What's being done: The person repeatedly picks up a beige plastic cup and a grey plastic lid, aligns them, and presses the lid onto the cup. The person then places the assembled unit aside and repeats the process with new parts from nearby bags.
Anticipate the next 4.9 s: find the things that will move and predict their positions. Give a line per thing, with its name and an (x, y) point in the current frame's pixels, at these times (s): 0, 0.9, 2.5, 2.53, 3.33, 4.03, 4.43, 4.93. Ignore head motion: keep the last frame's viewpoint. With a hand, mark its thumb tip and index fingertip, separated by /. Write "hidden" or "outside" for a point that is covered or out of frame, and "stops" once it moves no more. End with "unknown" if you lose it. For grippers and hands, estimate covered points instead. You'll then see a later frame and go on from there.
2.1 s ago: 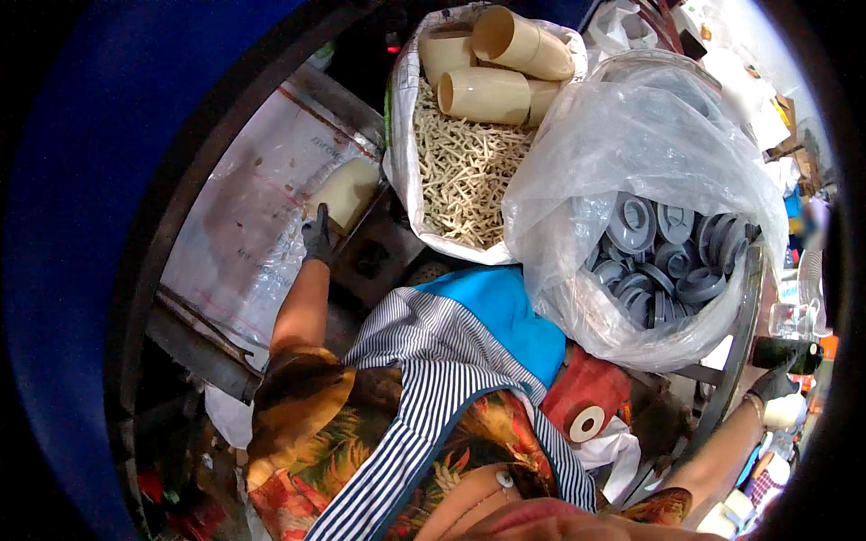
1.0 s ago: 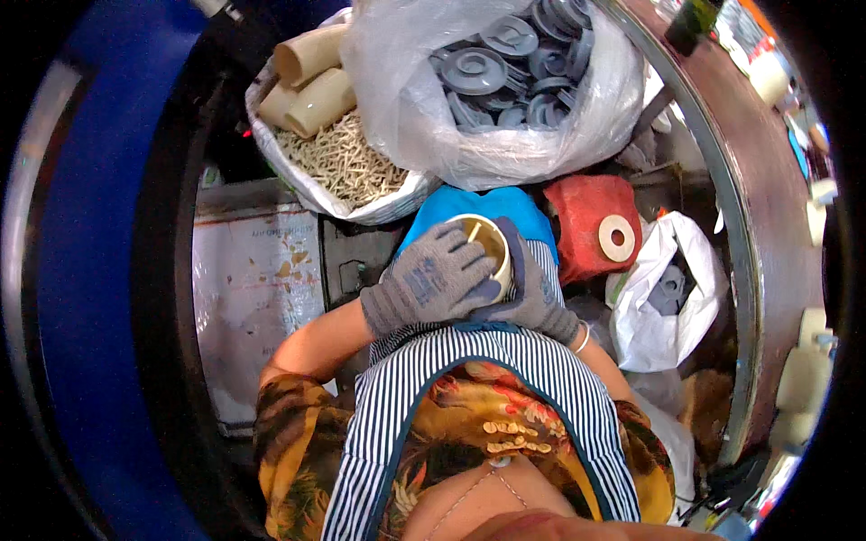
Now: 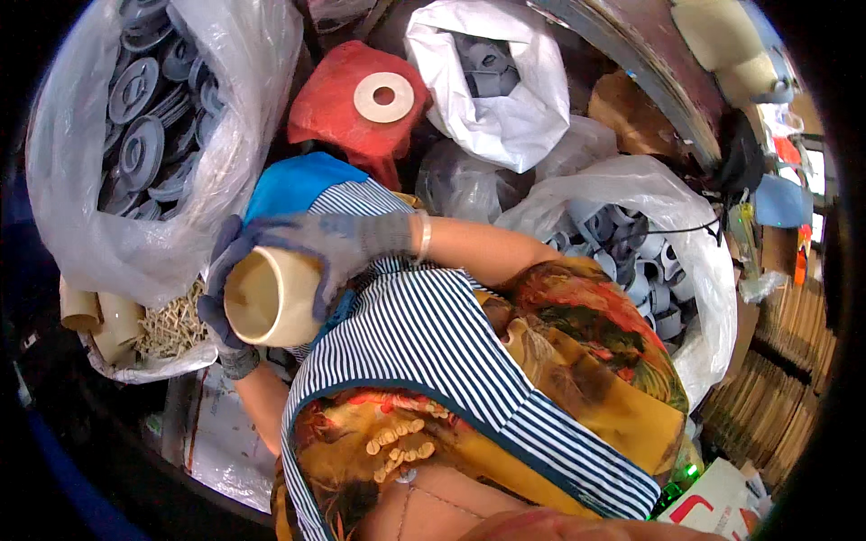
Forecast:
beige plastic jug body: (275, 296) (287, 281) (280, 287) (281, 285) (279, 283) (292, 278) (293, 288) (258, 201)
grey jug top with spout and handle: hidden (520, 158) (226, 207) (225, 207) (231, 195) (241, 206) (236, 229) (190, 144)
left hand: (191, 299)/(210, 246) (223, 273)/(220, 241) (185, 249)/(228, 209) (183, 248)/(229, 206) (186, 245)/(230, 201) (241, 240)/(223, 200) (242, 247)/(241, 216) (203, 194)/(162, 158)
right hand: (322, 308)/(261, 232) (528, 188)/(521, 154) (245, 159)/(257, 170) (245, 161)/(257, 170) (250, 151)/(261, 160) (282, 158)/(280, 150) (293, 172)/(278, 146) (368, 109)/(360, 86)

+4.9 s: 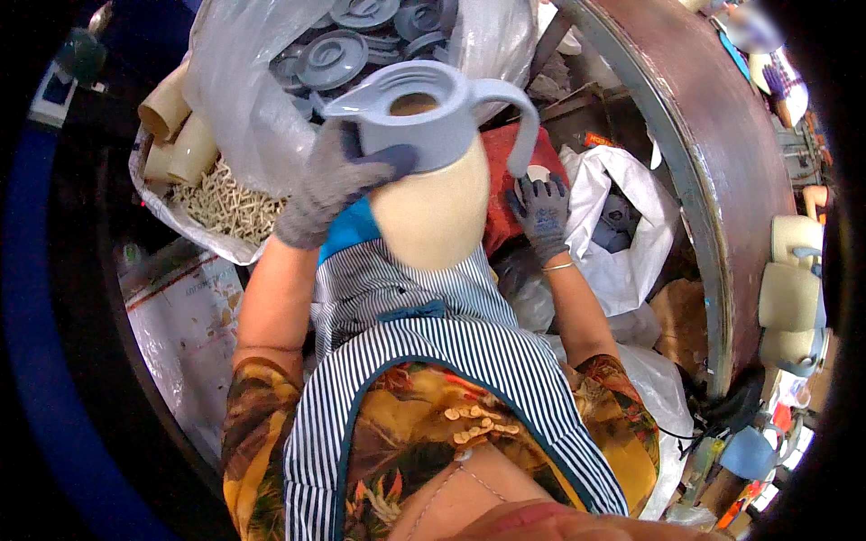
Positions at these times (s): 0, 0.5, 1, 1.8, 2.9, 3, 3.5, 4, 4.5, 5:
beige plastic jug body: (430, 206) (514, 181) (510, 169) (320, 220) (326, 249) (328, 251) (322, 284) (335, 264) (349, 281) (751, 215)
grey jug top with spout and handle: (417, 116) (541, 134) (545, 137) (247, 284) (248, 316) (245, 312) (236, 317) (234, 313) (223, 404) hidden
round grey plastic base cap: (332, 61) (332, 61) (332, 61) (340, 57) (382, 195) (387, 217) (419, 254) (461, 221) hidden hidden
cream ring-shaped roll: (537, 181) (820, 189) (640, 198) hidden (539, 185) stops
left hand: (397, 162)/(374, 97) (544, 183)/(539, 114) (579, 125)/(568, 70) (238, 272)/(232, 254) (230, 272)/(255, 264) (232, 260)/(258, 257) (235, 237)/(262, 250) (225, 250)/(241, 233) (304, 326)/(281, 275) (228, 227)/(192, 213)
right hand: (514, 192)/(523, 171) (794, 178)/(806, 156) (642, 182)/(655, 170) (378, 65)/(371, 50) (405, 195)/(384, 147) (408, 226)/(381, 179) (434, 280)/(408, 244) (445, 236)/(440, 192) (437, 173)/(441, 134) (656, 204)/(671, 171)

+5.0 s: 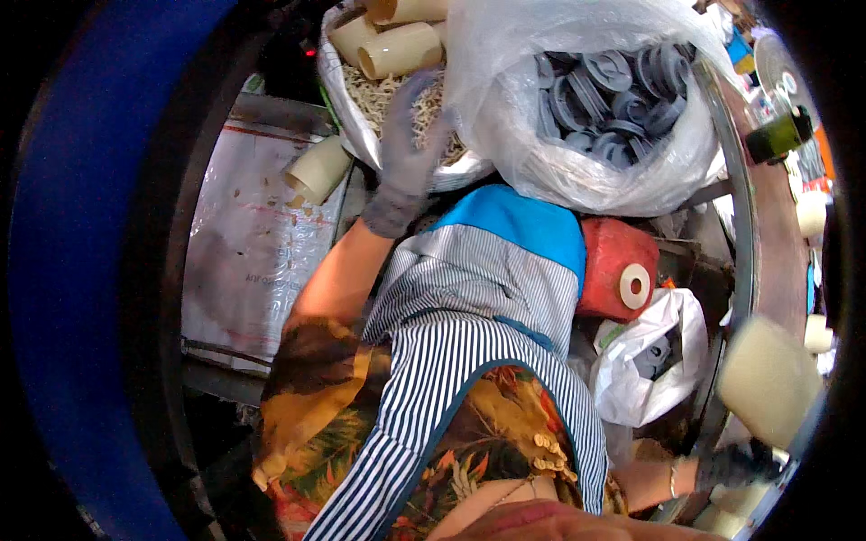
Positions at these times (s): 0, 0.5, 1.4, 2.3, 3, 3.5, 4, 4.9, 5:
beige plastic jug body: (769, 381) (811, 324) hidden hidden hidden hidden hidden hidden hidden
beige plastic jug body: (318, 169) (316, 169) (541, 213) (526, 263) (536, 267) (538, 254) (535, 252) (522, 270) (521, 268)
grey jug top with spout and handle: hidden hidden hidden hidden hidden hidden (565, 410) (576, 222) (558, 199)
beige plastic sprue: hidden hidden (526, 177) (432, 173) hidden hidden hidden hidden hidden
left hand: (444, 128)/(418, 91) (298, 192)/(296, 190) (529, 224)/(534, 198) (450, 137)/(439, 147) (504, 180)/(521, 168) (516, 177)/(528, 168) (504, 180)/(519, 172) (529, 224)/(547, 202) (524, 203)/(545, 201)
right hand: (708, 349)/(731, 332) (758, 290)/(771, 276) (490, 258)/(552, 212) (479, 296)/(531, 220) (605, 345)/(617, 319) (525, 488)/(552, 504) (584, 400)/(581, 398) (624, 233)/(619, 207) (603, 208)/(593, 192)

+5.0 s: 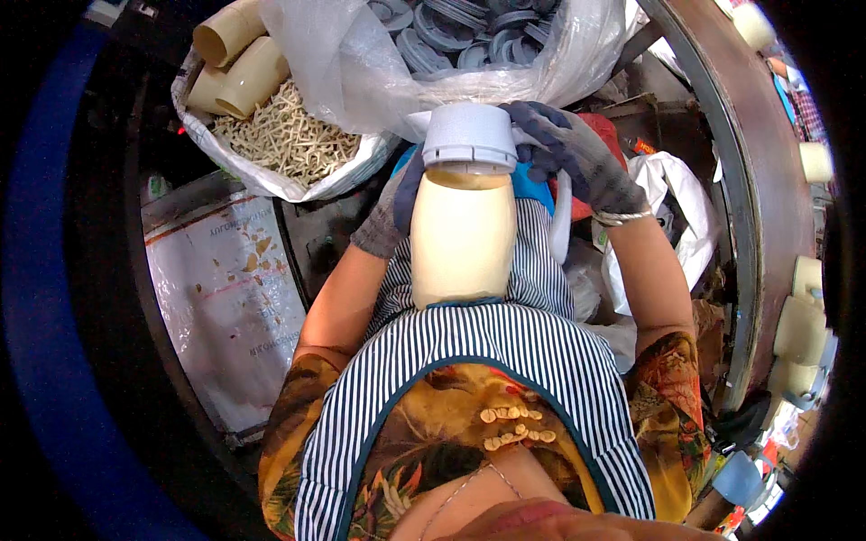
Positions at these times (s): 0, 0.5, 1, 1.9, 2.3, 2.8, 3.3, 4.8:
beige plastic jug body: (463, 238) (469, 234) (470, 238) (462, 239) (467, 240) (574, 167) (594, 173) (586, 146)
grey jug top with spout and handle: (470, 138) (482, 138) (483, 143) (472, 153) (474, 158) (583, 87) (624, 129) (539, 127)
left hand: (438, 160)/(463, 143) (427, 127)/(484, 138) (462, 141)/(476, 141) (459, 151)/(470, 154) (466, 158)/(470, 151) (579, 147)/(559, 60) (620, 172)/(621, 101) (566, 148)/(557, 106)
right hand: (524, 123)/(507, 109) (527, 122)/(512, 116) (525, 129)/(513, 119) (509, 144)/(508, 126) (514, 153)/(510, 130) (584, 190)/(599, 163) unknown

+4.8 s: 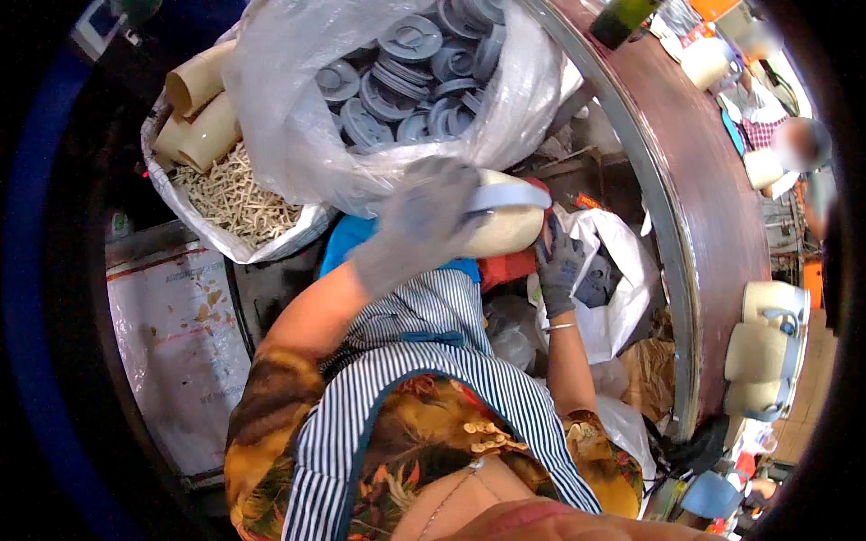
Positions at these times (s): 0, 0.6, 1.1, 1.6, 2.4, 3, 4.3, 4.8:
beige plastic jug body: (498, 220) (343, 255) (340, 253) (359, 282) (366, 308) (749, 250) hidden hidden
beige plastic jug body: hidden hidden hidden hidden hidden hidden (245, 275) (377, 285)
grey jug top with spout and handle: (453, 206) (270, 295) (271, 294) (283, 315) (322, 317) (801, 239) hidden hidden
round grey plastic base cap: hidden hidden (458, 260) (441, 252) hidden hidden hidden hidden
cream ring-shaped roll: (545, 227) (533, 229) (521, 231) stops
beige plastic sprue: hidden hidden hidden hidden hidden hidden (240, 271) (358, 259)
left hand: (478, 223)/(471, 184) (257, 270)/(257, 254) (271, 276)/(264, 254) (297, 299)/(277, 266) (350, 352)/(339, 297) (342, 282)/(325, 246) (280, 313)/(247, 294) (378, 318)/(384, 282)
right hand: (536, 241)/(549, 223) (400, 102)/(405, 72) (457, 282)/(461, 251) (450, 257)/(447, 221) (485, 240)/(476, 224) (693, 246)/(714, 229) (389, 311)/(373, 221) (393, 329)/(393, 231)

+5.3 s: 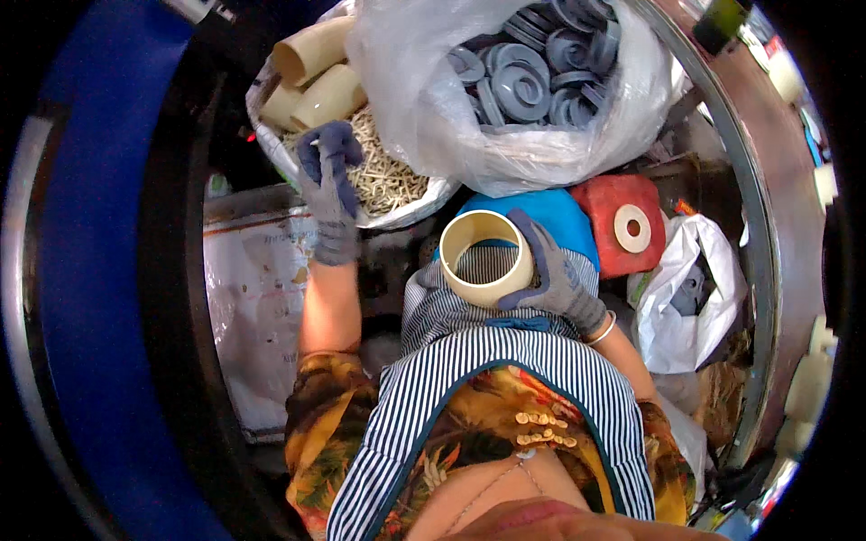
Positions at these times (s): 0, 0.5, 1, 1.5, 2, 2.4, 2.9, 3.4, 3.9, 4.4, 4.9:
beige plastic jug body: (486, 258) (485, 252) (484, 260) (476, 249) (507, 267) (503, 264) (502, 271) (501, 277) (593, 221) (634, 223) (639, 210)
grey jug top with spout and handle: hidden hidden hidden (623, 419) (575, 195) (525, 181) (526, 196) (516, 205) (604, 136) (664, 192) (675, 189)
cream ring-shaped roll: (632, 229) (632, 229) (632, 229) (632, 229) (632, 229) (632, 229) (632, 229) (632, 229) (653, 250) hidden hidden
left hand: (330, 135)/(337, 130) (446, 163)/(499, 171) (451, 173)/(498, 183) (438, 174)/(479, 173) (515, 228)/(522, 195) (485, 177)/(520, 190) (505, 205)/(517, 183) (505, 210)/(509, 196) (594, 173)/(577, 114) (652, 230)/(661, 164) (716, 195)/(704, 162)
right hand: (501, 308)/(515, 215) (579, 329)/(584, 281) (641, 430)/(648, 433) (643, 435)/(649, 435) (621, 207)/(607, 200) (574, 182)/(562, 182) (568, 203)/(570, 193) (553, 220)/(562, 198) (671, 243)/(670, 234) unknown

